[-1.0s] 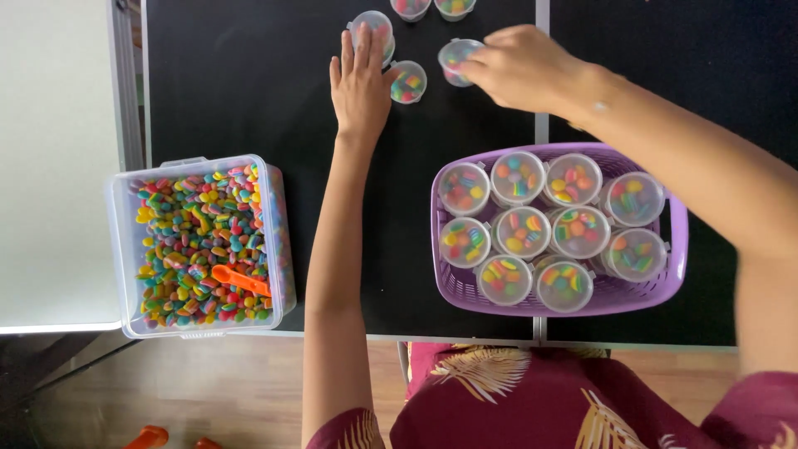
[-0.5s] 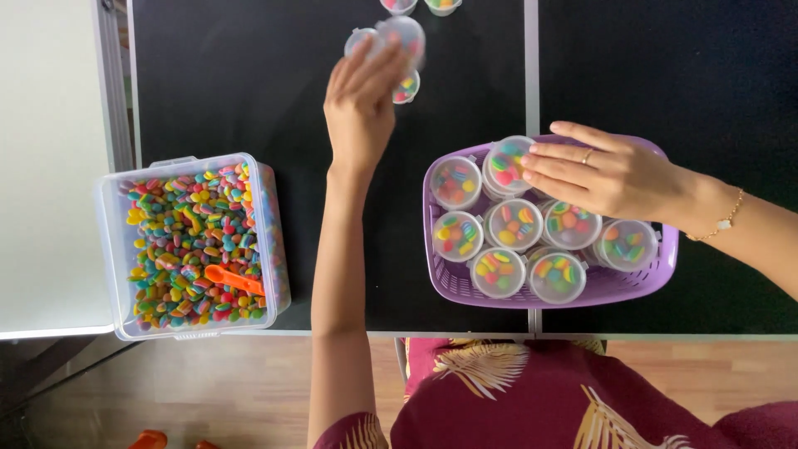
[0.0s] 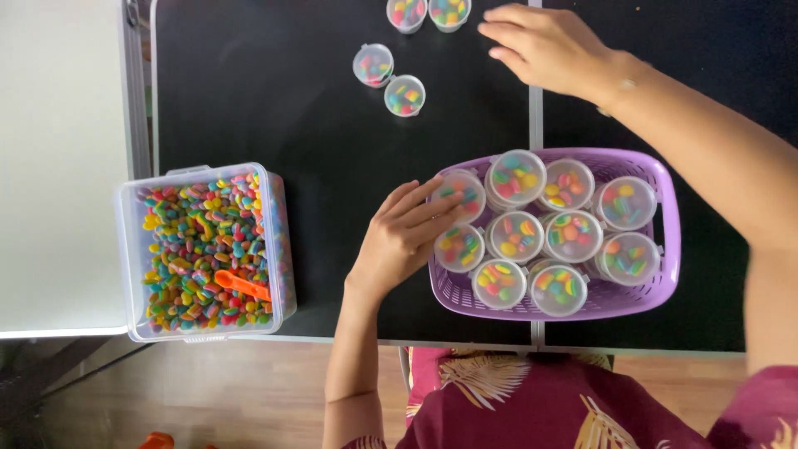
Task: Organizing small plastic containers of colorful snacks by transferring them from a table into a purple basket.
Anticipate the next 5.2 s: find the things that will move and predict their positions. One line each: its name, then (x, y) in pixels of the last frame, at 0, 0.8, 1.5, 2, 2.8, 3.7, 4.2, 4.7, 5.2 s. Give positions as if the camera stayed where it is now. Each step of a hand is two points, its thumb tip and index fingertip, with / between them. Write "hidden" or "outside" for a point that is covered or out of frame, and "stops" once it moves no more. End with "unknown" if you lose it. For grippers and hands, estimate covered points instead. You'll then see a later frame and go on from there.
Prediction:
small lidded candy cup: (373, 65) (378, 62) (400, 128) (479, 282) (464, 250) (464, 250) (464, 250) (462, 246) (451, 260)
small lidded candy cup: (450, 10) (511, 65) (525, 102) (525, 102) hidden hidden (512, 78) (597, 119) (525, 260)
small lidded candy cup: (630, 258) (630, 258) (630, 258) (627, 248) (584, 276) (559, 286) stops
left hand: (442, 219)/(464, 209) (376, 87)/(386, 71) (395, 161)/(406, 158) (471, 313)/(478, 305) (542, 285)/(541, 300) (409, 140)/(415, 126) (408, 120)/(415, 114) (461, 273)/(455, 259) (433, 275)/(446, 283)
right hand: (498, 52)/(483, 29) (525, 81)/(510, 79) (591, 174)/(596, 165) (602, 296)/(581, 294) (620, 292)/(617, 300) unknown

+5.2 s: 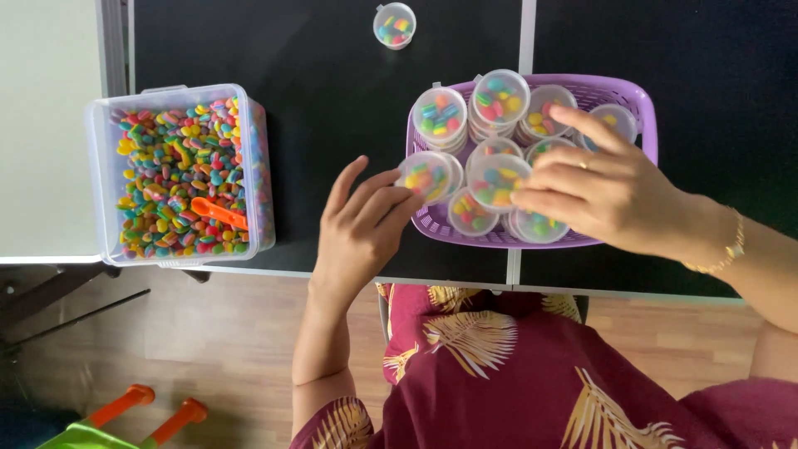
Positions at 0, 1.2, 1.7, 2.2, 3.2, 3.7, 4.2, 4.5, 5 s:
small lidded candy cup: (500, 182) (546, 216) stops
small lidded candy cup: (394, 25) (394, 25) (393, 16) (426, 102) (475, 209) stops
small lidded candy cup: hidden hidden hidden outside (557, 102) stops
small lidded candy cup: hidden hidden outside outside outside outside (468, 34) (504, 152) (491, 156)
small lidded candy cup: hidden hidden hidden hidden hidden hidden outside (602, 126) (548, 160)
left hand: (406, 192)/(419, 199) (387, 125)/(391, 109) (392, 38)/(396, 40) (392, 135)/(416, 132) (395, 29)/(397, 13) outside (442, 72)/(451, 70) (486, 157)/(490, 173) (458, 166)/(463, 140)

